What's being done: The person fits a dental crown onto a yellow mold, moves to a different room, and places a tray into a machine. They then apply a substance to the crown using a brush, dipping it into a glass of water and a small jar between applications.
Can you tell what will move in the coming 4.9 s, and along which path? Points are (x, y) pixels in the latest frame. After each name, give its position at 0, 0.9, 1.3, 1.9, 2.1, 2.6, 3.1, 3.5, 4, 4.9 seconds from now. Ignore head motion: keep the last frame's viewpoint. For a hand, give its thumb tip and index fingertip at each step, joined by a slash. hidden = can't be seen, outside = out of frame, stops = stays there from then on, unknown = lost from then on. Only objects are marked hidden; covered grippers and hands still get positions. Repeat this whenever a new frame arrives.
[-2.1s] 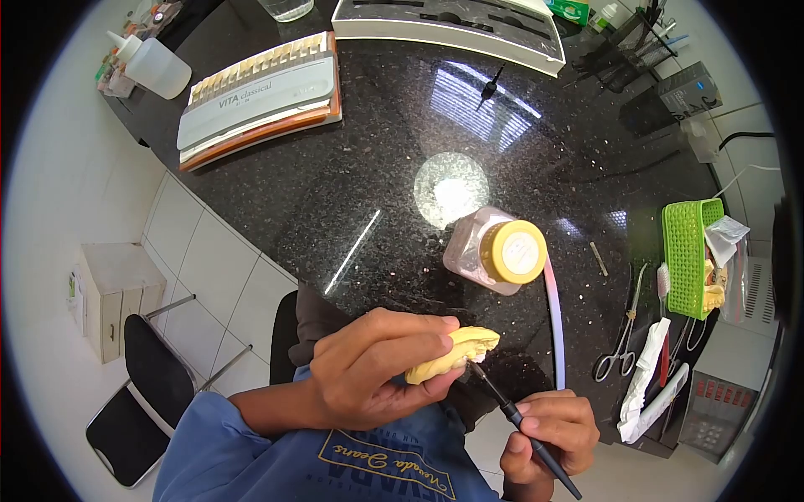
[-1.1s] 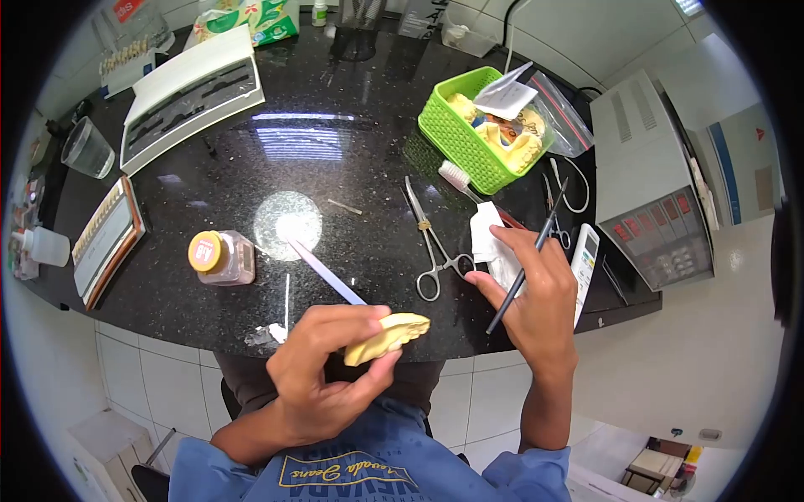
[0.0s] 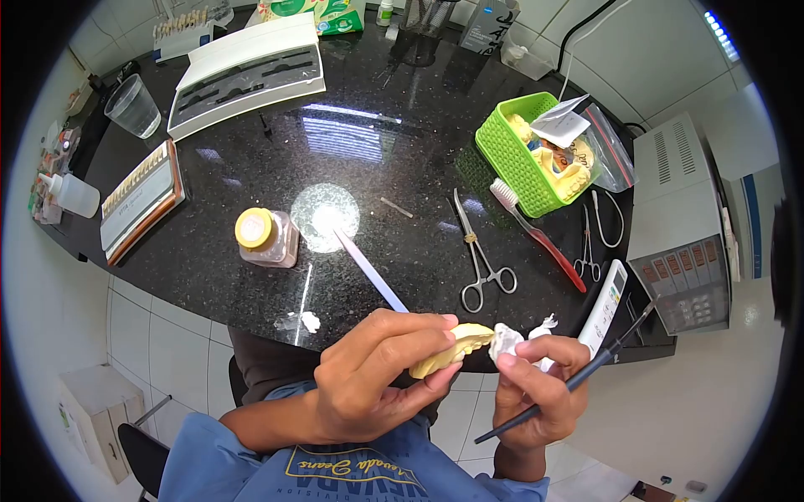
yellow dental mold: (455, 348) (456, 343) (379, 336) (262, 321) stops
black fine-tipped brush: (572, 382) (549, 365) (601, 354) (379, 354) (390, 357) (386, 364) (390, 364) (390, 365) (393, 364) (338, 367)
crumpled white tissue: (518, 343) (517, 341) (559, 273) stops
left hand: (451, 361)/(446, 332) (456, 358)/(447, 334) (375, 351)/(347, 322) (276, 333)/(244, 306) (277, 337)/(244, 304) (279, 339)/(244, 305) (277, 342)/(245, 305) (277, 342)/(245, 304) (278, 343)/(246, 305) (284, 335)/(244, 306)
right hand: (502, 362)/(507, 348) (471, 366)/(464, 346) (623, 315)/(651, 261) (422, 395)/(378, 340) (363, 353)/(378, 338) (355, 361)/(378, 349) (361, 362)/(379, 347) (361, 362)/(380, 347) (362, 363)/(382, 348) (324, 379)/(343, 358)

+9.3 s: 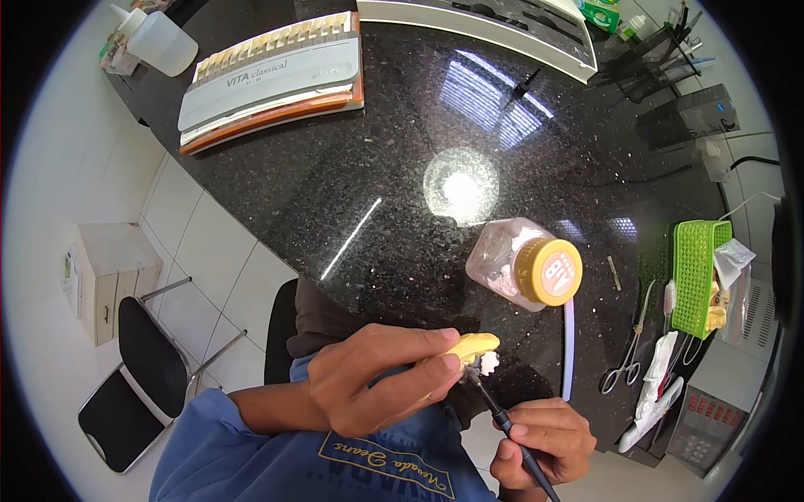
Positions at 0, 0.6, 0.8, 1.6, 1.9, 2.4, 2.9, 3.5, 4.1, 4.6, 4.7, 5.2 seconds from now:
yellow dental mold: (465, 353) (465, 352) (465, 353) (553, 422) (567, 429) (571, 444) (566, 450) (551, 430) (441, 356) stops
black fine-tipped brush: (515, 435) (514, 436) (514, 437) (668, 409) (667, 415) (627, 484) (609, 479) (665, 474) (553, 449) (537, 437) stops
crumpled white tissue: (656, 376) (656, 376) (656, 376) (656, 368) (659, 379) (603, 428) (590, 425) (658, 396) (649, 333) stops
left hand: (453, 371)/(451, 357) (454, 373)/(451, 357) (453, 373)/(450, 356) (540, 424)/(566, 420) (552, 427)/(580, 428) (562, 446)/(584, 438) (553, 455)/(582, 446) (538, 431)/(559, 428) (442, 369)/(439, 337) (439, 369)/(443, 328) (441, 369)/(444, 329) (445, 368)/(445, 329)
right hand: (493, 438)/(521, 427) (493, 437)/(518, 428) (494, 440)/(520, 429) (650, 387)/(676, 375) (656, 395)/(670, 378) (571, 456)/(607, 457) (551, 460)/(573, 457) (645, 419)/(681, 419) (536, 451)/(554, 423) (505, 418)/(535, 416) (505, 417)/(535, 414) (513, 418)/(541, 418)

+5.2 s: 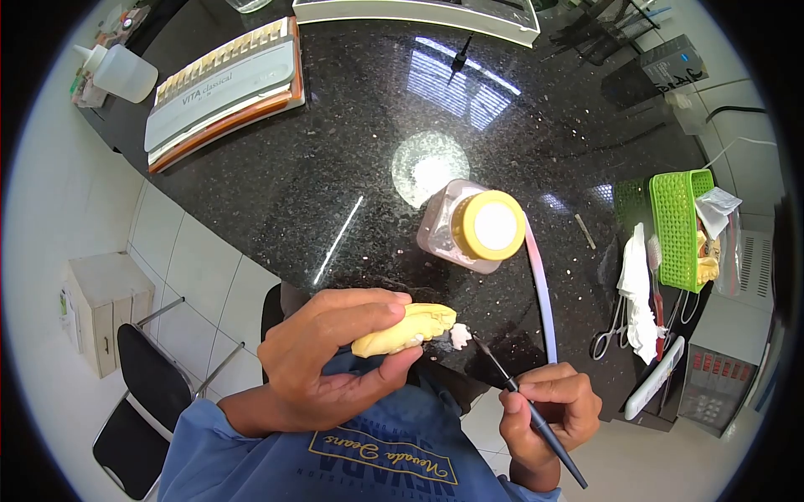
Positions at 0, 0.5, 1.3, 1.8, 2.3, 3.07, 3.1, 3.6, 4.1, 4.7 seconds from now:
black fine-tipped brush: (530, 410) (529, 411) (501, 416) (489, 414) stops
left hand: (412, 346)/(398, 303) (405, 350)/(400, 310) (419, 350)/(398, 321) (416, 352)/(399, 318) (417, 354)/(398, 317) (417, 354)/(395, 318) (417, 354)/(395, 318) (417, 349)/(401, 326) stops
right hand: (497, 394)/(525, 391) (493, 394)/(521, 389) (470, 432)/(505, 408) (460, 416)/(487, 402) (452, 412)/(481, 404) (463, 419)/(487, 406) (464, 419)/(488, 406) (465, 417)/(489, 403) (464, 416)/(487, 402) (457, 415)/(483, 404)

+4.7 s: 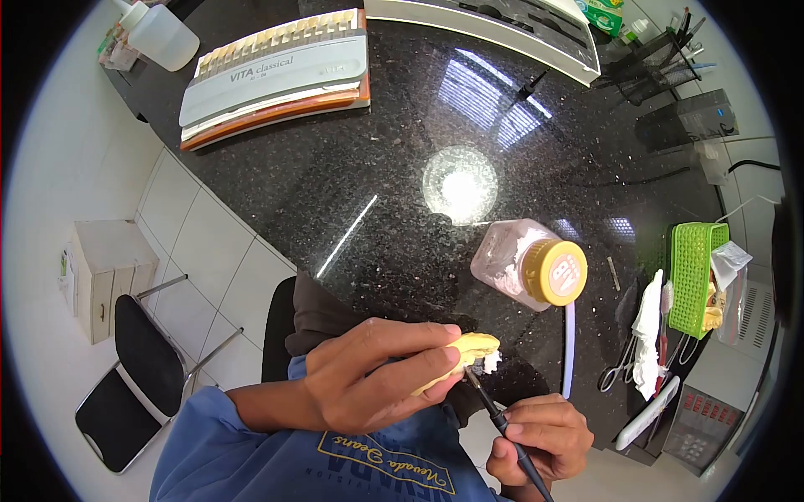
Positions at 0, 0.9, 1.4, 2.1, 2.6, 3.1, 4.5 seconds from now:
black fine-tipped brush: (511, 435) (514, 432) (510, 434) (539, 437) (555, 428) (552, 431) (550, 434)
right hand: (480, 434)/(509, 426) (487, 435)/(514, 423) (485, 435)/(510, 424) (511, 451)/(550, 427) (530, 417)/(552, 403) (519, 412)/(543, 403) (518, 423)/(545, 412)

